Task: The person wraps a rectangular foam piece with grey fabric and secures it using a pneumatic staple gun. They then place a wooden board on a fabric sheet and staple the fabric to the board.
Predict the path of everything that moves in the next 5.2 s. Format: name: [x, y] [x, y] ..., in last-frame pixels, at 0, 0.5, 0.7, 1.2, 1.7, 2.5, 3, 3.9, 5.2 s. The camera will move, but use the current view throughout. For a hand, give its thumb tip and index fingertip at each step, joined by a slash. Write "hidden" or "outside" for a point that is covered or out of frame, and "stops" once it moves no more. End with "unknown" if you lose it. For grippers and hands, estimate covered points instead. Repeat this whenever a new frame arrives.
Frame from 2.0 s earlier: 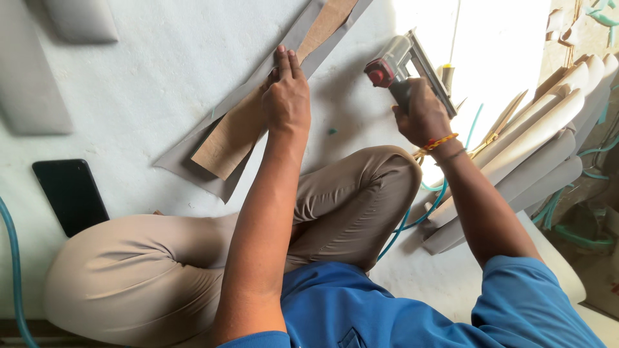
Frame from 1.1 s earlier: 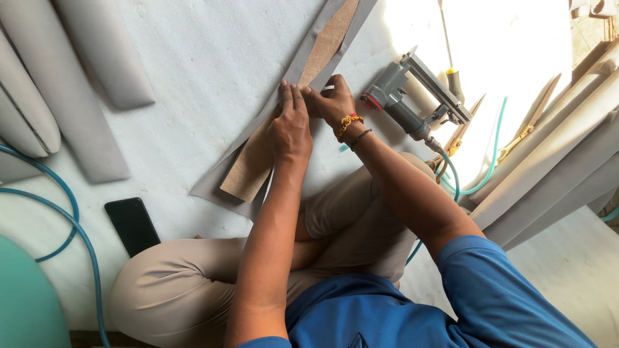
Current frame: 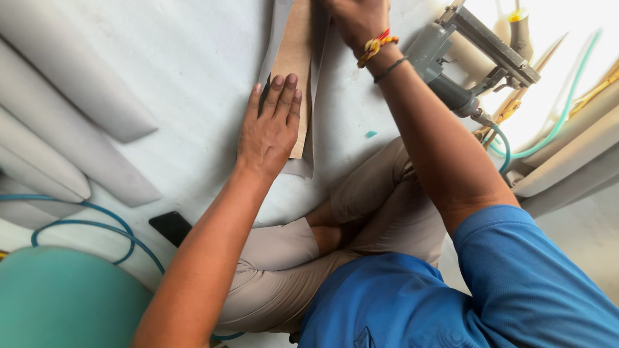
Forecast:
grey and red pneumatic staple gun: [457, 64] [457, 64] [457, 64] [457, 64] [457, 64] [457, 64] [457, 64] [457, 64] [432, 79]
wooden board wrapped in grey fabric: [295, 43] [294, 42] [298, 50] [288, 41] [293, 42] [294, 59] [297, 66] [297, 64] [292, 91]
left hand: [285, 120]/[298, 89] [302, 147]/[300, 88] [304, 145]/[304, 87] [267, 107]/[299, 67] [286, 130]/[313, 99] [293, 116]/[308, 85] [292, 135]/[306, 109] [290, 135]/[306, 115] [276, 118]/[309, 107]
right hand: outside [304, 155]/[325, 138] [305, 147]/[317, 146] [294, 147]/[298, 141] [294, 164]/[324, 150] [308, 125]/[326, 124] [316, 133]/[327, 139] [302, 164]/[307, 155] [439, 111]/[457, 96]

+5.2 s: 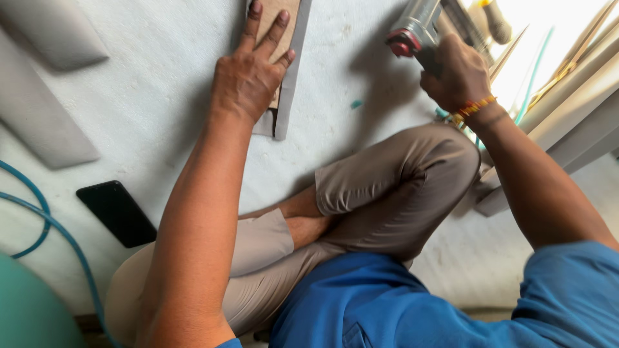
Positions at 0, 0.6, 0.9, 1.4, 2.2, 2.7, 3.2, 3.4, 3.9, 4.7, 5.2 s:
grey and red pneumatic staple gun: [430, 31] [310, 109] [296, 109] [293, 110] [299, 104] [400, 31] [403, 54] stops
wooden board wrapped in grey fabric: [279, 29] [279, 18] [280, 16] [287, 7] outside outside outside outside outside outside outside
left hand: [256, 59]/[295, 52] [278, 62]/[292, 57] [283, 61]/[291, 57] [287, 59]/[294, 56] [275, 53]/[300, 45] [275, 53]/[301, 40] [267, 72]/outside [237, 63]/outside [238, 58]/[226, 51] [261, 82]/[264, 85] [262, 88]/[264, 86]
right hand: [426, 74]/[447, 56] [344, 119]/[339, 100] [335, 117]/[327, 93] [336, 118]/[331, 97] [341, 110]/[337, 95] [407, 68]/[417, 40] [272, 63]/[257, 46] [272, 74]/[267, 22] [277, 61]/outside [276, 33]/outside [271, 60]/[260, 29]

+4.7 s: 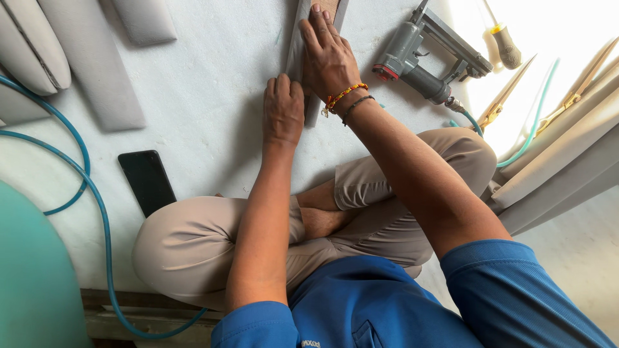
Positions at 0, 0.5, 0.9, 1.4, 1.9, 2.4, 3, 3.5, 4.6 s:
grey and red pneumatic staple gun: [427, 58] [427, 58] [427, 58] [418, 47] [416, 35] [327, 62] [413, 50] [419, 62] [526, 147]
wooden board wrapped in grey fabric: [319, 19] [325, 17] [316, 15] [321, 30] [329, 18] [333, 3] outside outside [396, 71]
left hand: [292, 91]/[295, 93] [293, 95]/[295, 95] [297, 92]/[294, 89] [299, 88]/[300, 72] [311, 87]/[307, 69] [312, 91]/[308, 72] [304, 84]/[304, 74] [290, 51]/[271, 47] [378, 261]/[356, 237]
right hand: [310, 52]/[307, 20] [303, 74]/[298, 46] [302, 70]/[296, 49] [400, 68]/[422, 57] [414, 65]/[427, 43] [355, 87]/[355, 70] [410, 92]/[426, 62] [400, 98]/[415, 80] [400, 140]/[348, 81]

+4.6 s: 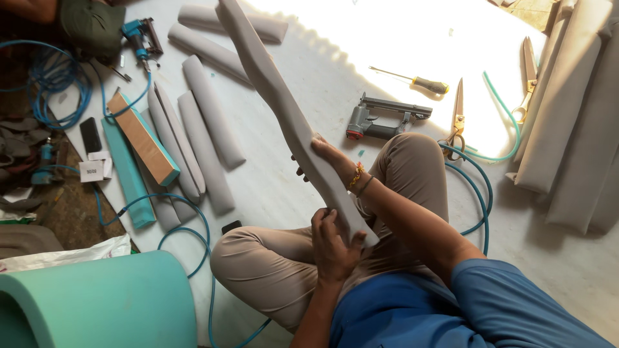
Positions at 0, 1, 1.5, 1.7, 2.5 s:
wooden board wrapped in grey fabric: [290, 118] [278, 167] [306, 187] [301, 187] [272, 186]
left hand: [362, 232]/[333, 212] [301, 183]/[242, 145] [321, 184]/[281, 141] [321, 183]/[279, 143] [260, 198]/[235, 153]
right hand: [316, 143]/[299, 137] [345, 227]/[328, 181] [318, 158]/[301, 147] [302, 168]/[291, 155] [244, 148]/[252, 148]

